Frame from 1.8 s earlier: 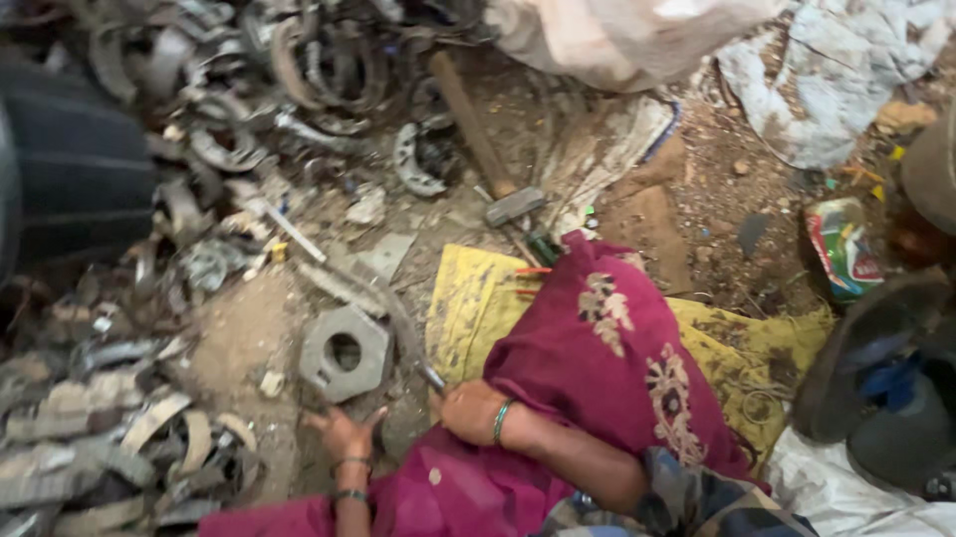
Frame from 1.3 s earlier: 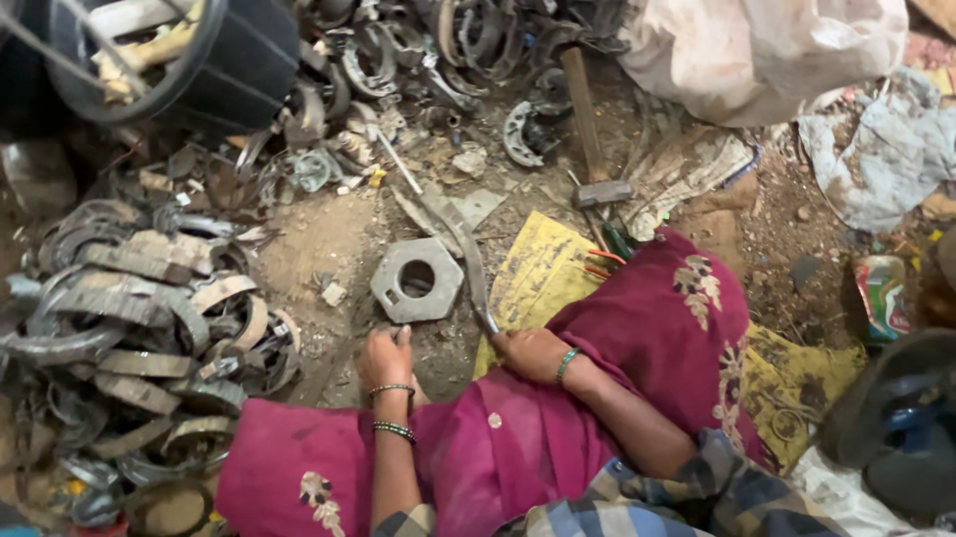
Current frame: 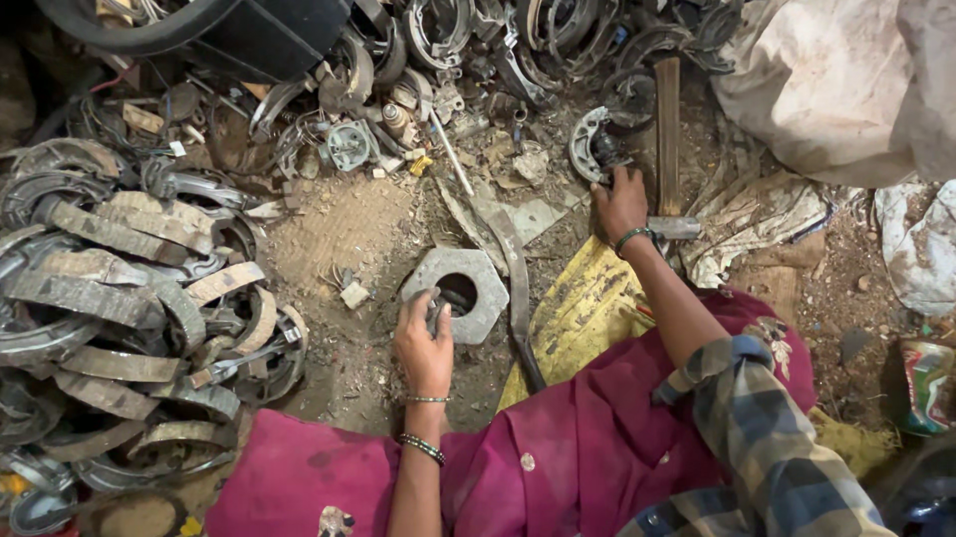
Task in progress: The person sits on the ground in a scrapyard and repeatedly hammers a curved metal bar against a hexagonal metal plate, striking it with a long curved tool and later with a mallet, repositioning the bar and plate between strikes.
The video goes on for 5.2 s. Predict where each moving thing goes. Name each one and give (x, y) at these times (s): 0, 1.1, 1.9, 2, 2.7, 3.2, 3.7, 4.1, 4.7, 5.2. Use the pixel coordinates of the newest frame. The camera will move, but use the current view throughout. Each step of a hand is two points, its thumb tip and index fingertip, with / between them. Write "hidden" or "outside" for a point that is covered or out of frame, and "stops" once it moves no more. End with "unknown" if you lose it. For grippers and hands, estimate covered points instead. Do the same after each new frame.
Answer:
curved metal brake shoe: (584, 145) (533, 305) (512, 303) (511, 301) (498, 289) (494, 284) (488, 282) (449, 279) (463, 252) (462, 245)
left hand: (446, 305)/(428, 291) (526, 321)/(517, 297) (487, 307)/(498, 300) (488, 306)/(498, 300) (475, 299)/(494, 302) (473, 297)/(494, 298) (476, 299)/(487, 300) (470, 301)/(442, 292) (491, 326)/(470, 292) (492, 316)/(466, 286)
right hand: (590, 178)/(609, 159) (589, 257)/(577, 268) (585, 270)/(557, 277) (587, 270)/(557, 276) (559, 295)/(545, 301) (533, 335)/(517, 322) (531, 329)/(523, 314) (559, 295)/(551, 282) (647, 184)/(683, 167) (639, 187)/(674, 178)

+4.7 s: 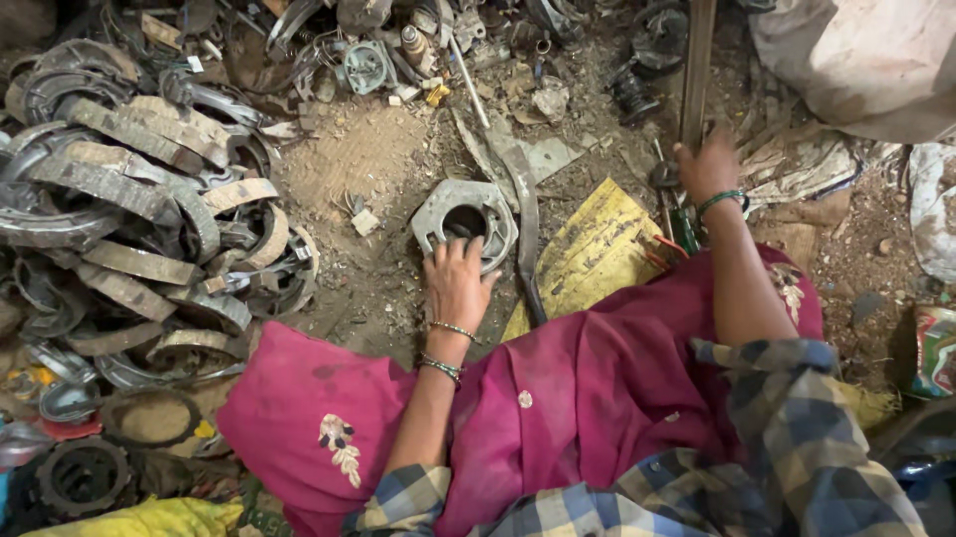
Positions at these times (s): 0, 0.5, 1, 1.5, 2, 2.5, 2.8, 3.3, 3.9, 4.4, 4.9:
curved metal brake shoe: (475, 197) (475, 191) (479, 187) (480, 187) (480, 187) (485, 182) (489, 180) stops
wooden-handled hammer: (693, 101) (688, 100) (649, 164) (604, 241) (617, 237) (630, 242) (599, 222) (579, 226) (550, 216) (799, 117) (790, 125)
left hand: (499, 273)/(479, 237) (500, 264)/(476, 232) (521, 256)/(490, 202) (559, 315)/(558, 267) (551, 278)/(548, 251) (488, 252)/(473, 220) (485, 237)/(482, 219) (494, 237)/(487, 223) (493, 228)/(487, 226) (499, 251)/(493, 230) (495, 249)/(489, 223)
right hand: (669, 140)/(709, 123) (661, 142)/(698, 135) (641, 182)/(658, 155) (592, 217)/(615, 191) (634, 197)/(605, 207) (613, 212)/(609, 213) (576, 254)/(600, 219) (573, 251)/(587, 223) (545, 242)/(563, 233) (650, 170)/(665, 146) (720, 174)/(704, 155)

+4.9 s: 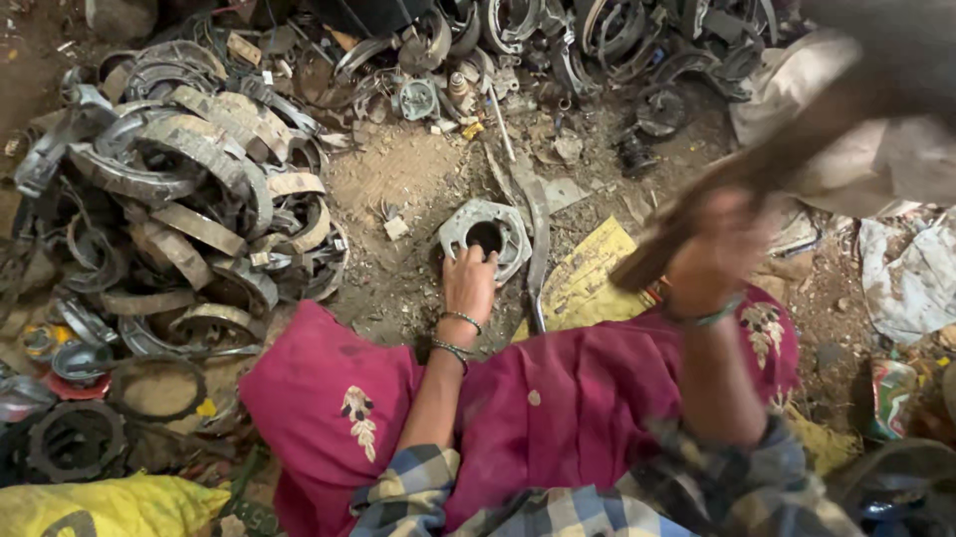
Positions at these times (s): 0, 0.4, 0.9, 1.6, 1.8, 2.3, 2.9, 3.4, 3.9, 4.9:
wooden-handled hammer: (769, 161) (559, 248) (804, 177) (821, 212) (551, 253) (824, 237) (692, 221) (560, 252) (824, 246) (556, 264)
right hand: (711, 209)/(698, 196) (551, 261)/(564, 264) (737, 197)/(727, 183) (801, 234)/(790, 208) (567, 278)/(586, 273) (826, 254)/(802, 229) (673, 265)/(669, 262) (559, 276)/(571, 278) (827, 251)/(781, 217) (562, 282)/(578, 285)

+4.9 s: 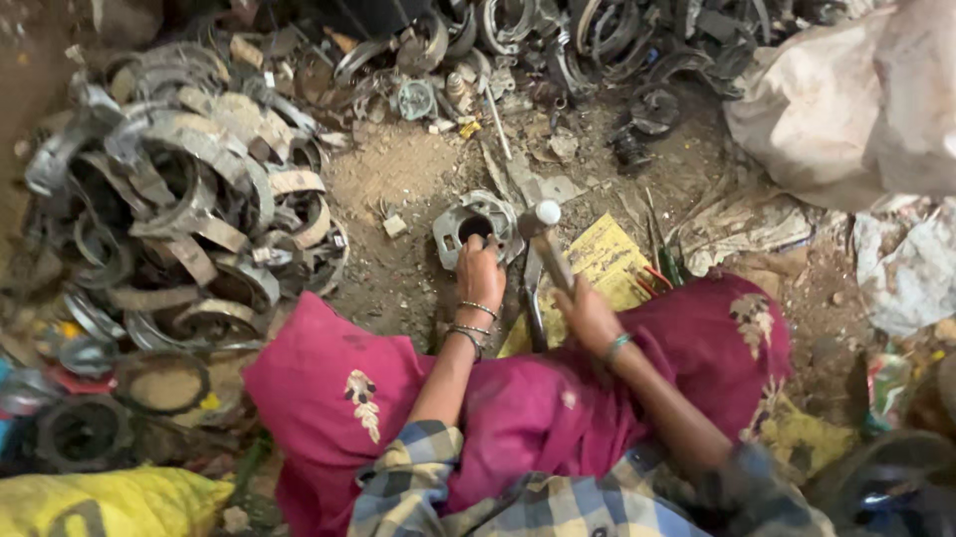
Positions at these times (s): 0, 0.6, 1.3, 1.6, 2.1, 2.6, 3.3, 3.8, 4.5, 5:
curved metal brake shoe: (502, 213) (504, 216) (506, 215) (503, 213) (505, 218) (500, 217) (502, 216) (502, 219) (502, 223) (503, 233)
wooden-handled hammer: (554, 261) (794, 235) (822, 244) (576, 278) (810, 241) (677, 211) (618, 246) (579, 238) (736, 166) (750, 177)
left hand: (496, 263)/(493, 248) (509, 264)/(497, 239) (510, 263)/(499, 239) (495, 262)/(495, 236) (508, 264)/(497, 242) (501, 265)/(495, 245) (497, 268)/(495, 257) (496, 270)/(496, 264) (491, 269)/(491, 262) (480, 275)/(483, 272)
right hand: (559, 279)/(576, 282) (708, 243)/(706, 227) (834, 243)/(819, 215) (570, 301)/(581, 298) (797, 247)/(788, 224) (664, 261)/(656, 255) (614, 273)/(616, 283) (569, 265)/(590, 259) (630, 223)/(656, 191) (717, 221)/(717, 215)

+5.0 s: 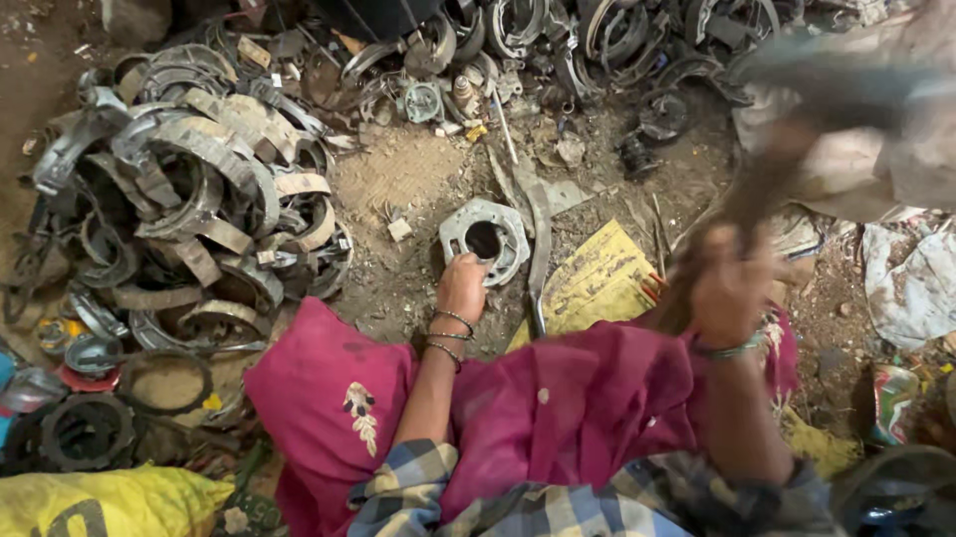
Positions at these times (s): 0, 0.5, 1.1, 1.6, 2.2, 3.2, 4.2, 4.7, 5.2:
curved metal brake shoe: (508, 236) (510, 239) (512, 245) (499, 258) (488, 268) (494, 215) (500, 228) (498, 223) (507, 220)
wooden-handled hammer: (759, 186) (561, 251) (675, 211) (625, 265) (622, 269) (623, 268) (622, 270) (617, 270) (557, 250)
left hand: (483, 278)/(486, 274) (475, 276)/(487, 272) (488, 273)/(483, 275) (468, 293)/(473, 272) (487, 266)/(483, 261) (506, 272)/(493, 230) (506, 280)/(488, 245) (498, 277)/(489, 248) (501, 274)/(498, 247)
right hand: (724, 230)/(725, 223) (557, 284)/(573, 284) (618, 256)/(631, 237) (615, 253)/(603, 274) (619, 256)/(607, 275) (620, 256)/(609, 275) (616, 250)/(604, 268) (596, 258)/(594, 263) (551, 288)/(571, 268)

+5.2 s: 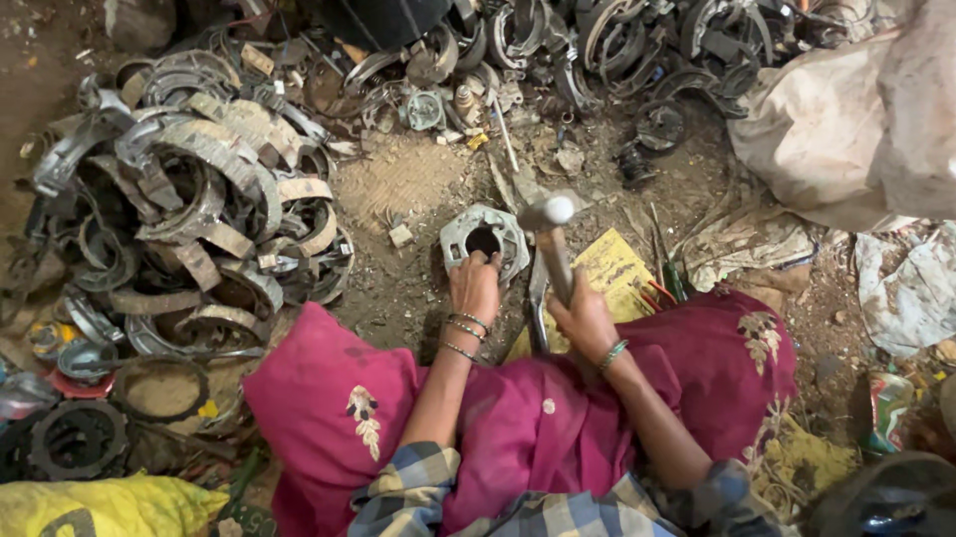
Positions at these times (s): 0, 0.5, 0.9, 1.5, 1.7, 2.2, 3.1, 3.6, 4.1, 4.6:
wooden-handled hammer: (556, 258) (732, 223) (563, 256) (731, 196) (574, 252) (803, 196) (570, 249) (827, 202) (605, 258) (744, 207)
right hand: (550, 296)/(569, 276) (663, 256)/(684, 243) (553, 290)/(571, 275) (641, 227)/(667, 199) (566, 287)/(582, 266) (675, 219)/(699, 203) (577, 278)/(597, 253) (749, 200)/(776, 199) (593, 294)/(609, 280) (646, 256)/(664, 239)

